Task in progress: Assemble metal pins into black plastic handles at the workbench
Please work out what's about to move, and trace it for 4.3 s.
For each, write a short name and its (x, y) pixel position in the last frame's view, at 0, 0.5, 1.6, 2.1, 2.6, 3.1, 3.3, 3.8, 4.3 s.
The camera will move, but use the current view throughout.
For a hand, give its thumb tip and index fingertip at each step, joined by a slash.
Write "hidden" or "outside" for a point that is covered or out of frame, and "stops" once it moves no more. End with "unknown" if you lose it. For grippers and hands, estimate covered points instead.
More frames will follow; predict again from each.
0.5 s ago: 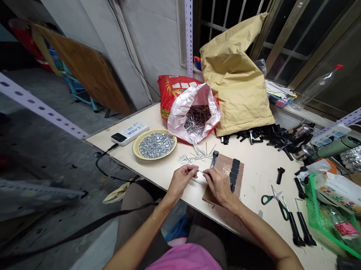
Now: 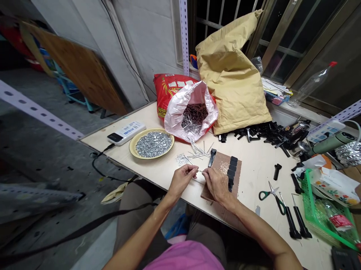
black plastic handle with metal pin: (204, 173) (204, 175) (237, 177) (249, 171) (245, 188) (244, 189) (247, 193) hidden hidden
left hand: (199, 169)/(198, 169) (200, 170)/(199, 170) (212, 177)/(212, 174) (215, 181)/(219, 174) (209, 182)/(219, 173) (209, 182)/(218, 173) (209, 182)/(219, 173) (212, 181)/(219, 175) (189, 165)/(193, 165)
right hand: (203, 172)/(203, 174) (204, 173)/(204, 176) (233, 175)/(231, 177) (237, 169)/(236, 171) (233, 180)/(232, 186) (227, 188)/(227, 192) (232, 193)/(233, 197) (267, 228)/(264, 230) (207, 167)/(209, 170)

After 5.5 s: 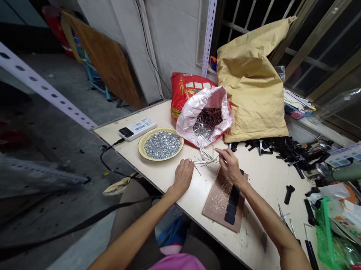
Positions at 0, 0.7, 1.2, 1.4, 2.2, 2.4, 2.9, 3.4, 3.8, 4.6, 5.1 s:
black plastic handle with metal pin: (227, 160) (209, 180) (212, 184) (213, 185) (228, 195) (229, 197) (229, 199) (231, 201) (229, 202) (228, 202) (231, 204)
left hand: (190, 165)/(193, 167) (202, 173)/(199, 173) (206, 177)/(202, 177) (207, 179)/(203, 178) (210, 188)/(209, 187) (212, 189)/(209, 191) (216, 194)/(209, 197) (216, 193)/(211, 198) stops
right hand: (221, 156)/(213, 150) (208, 181)/(199, 175) (211, 184)/(203, 178) (212, 186)/(203, 179) (214, 190)/(213, 192) (215, 192)/(213, 194) (215, 195)/(215, 197) (217, 196)/(216, 199) (218, 196)/(216, 200) (216, 196)/(215, 199) (220, 198)/(218, 201)

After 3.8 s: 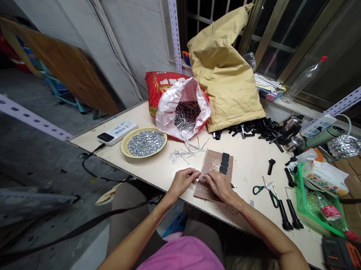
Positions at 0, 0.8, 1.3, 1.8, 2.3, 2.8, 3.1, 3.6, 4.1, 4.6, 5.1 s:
right hand: (205, 176)/(205, 181) (204, 177)/(204, 180) (206, 177)/(205, 180) (207, 178)/(205, 180) (208, 176)/(206, 180) (209, 177)/(208, 182) (211, 177)/(209, 179) (212, 178)/(209, 179) (212, 177)/(208, 178) (210, 175)/(208, 180) (215, 176)/(211, 177)

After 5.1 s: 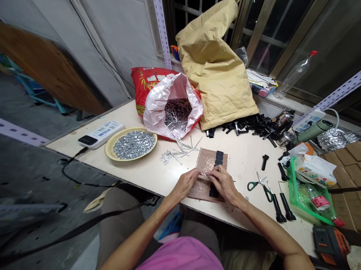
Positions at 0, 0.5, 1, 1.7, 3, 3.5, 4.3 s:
black plastic handle with metal pin: (217, 176) (235, 163) (238, 162) (230, 178) hidden hidden hidden
bunch of black plastic handles: hidden hidden hidden hidden hidden (216, 129) (204, 151)
left hand: (198, 171)/(199, 179) (206, 180)/(208, 171) (200, 180)/(206, 171) (197, 181)/(206, 172) (200, 181)/(209, 171) (194, 176)/(202, 169) (201, 153)/(198, 156)
right hand: (209, 175)/(204, 175) (223, 158)/(221, 161) (224, 167)/(221, 170) (218, 180)/(215, 184) (187, 144)/(187, 147) (208, 133)/(211, 129) (206, 155)/(209, 153)

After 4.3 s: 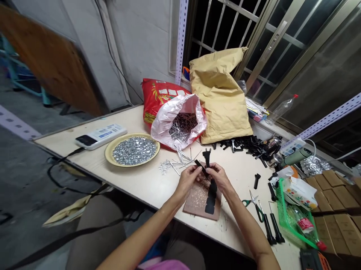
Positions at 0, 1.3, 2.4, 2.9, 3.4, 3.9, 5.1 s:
bunch of black plastic handles: (205, 165) (200, 167) hidden (203, 172) (213, 170) (216, 171) (218, 164)
black plastic handle: (257, 181) (257, 181) (257, 181) (257, 181) (250, 174) hidden hidden
black plastic handle: (272, 192) hidden (272, 178) (248, 167) (238, 168) hidden hidden
left hand: (204, 167)/(199, 169) (213, 171)/(208, 168) unknown
right hand: (207, 169)/(209, 167) (256, 179)/(255, 178) (263, 174)/(265, 175) (252, 174)/(250, 170) (239, 173)/(237, 173) (224, 176)/(221, 165) (224, 164)/(221, 158)

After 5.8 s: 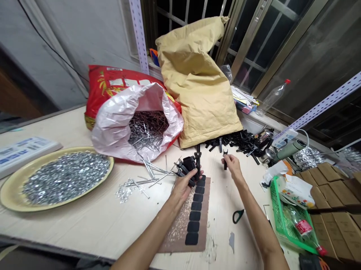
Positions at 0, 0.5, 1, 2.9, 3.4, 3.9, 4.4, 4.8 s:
bunch of black plastic handles: (190, 167) (184, 175) (137, 197) (133, 197) (129, 195) (138, 195) stops
thin metal pin: hidden hidden hidden hidden (168, 162) (149, 174) hidden hidden
left hand: (200, 169)/(197, 167) (199, 186)/(198, 176) (158, 203)/(158, 193) (149, 194)/(148, 187) (149, 195)/(149, 187) (154, 195)/(152, 188) unknown
right hand: (224, 155)/(221, 159) (195, 188)/(197, 169) (171, 188)/(172, 173) (216, 159)/(216, 155) (177, 161)/(175, 164) (154, 165)/(161, 159) (160, 169)/(156, 168) (168, 169)/(166, 172)

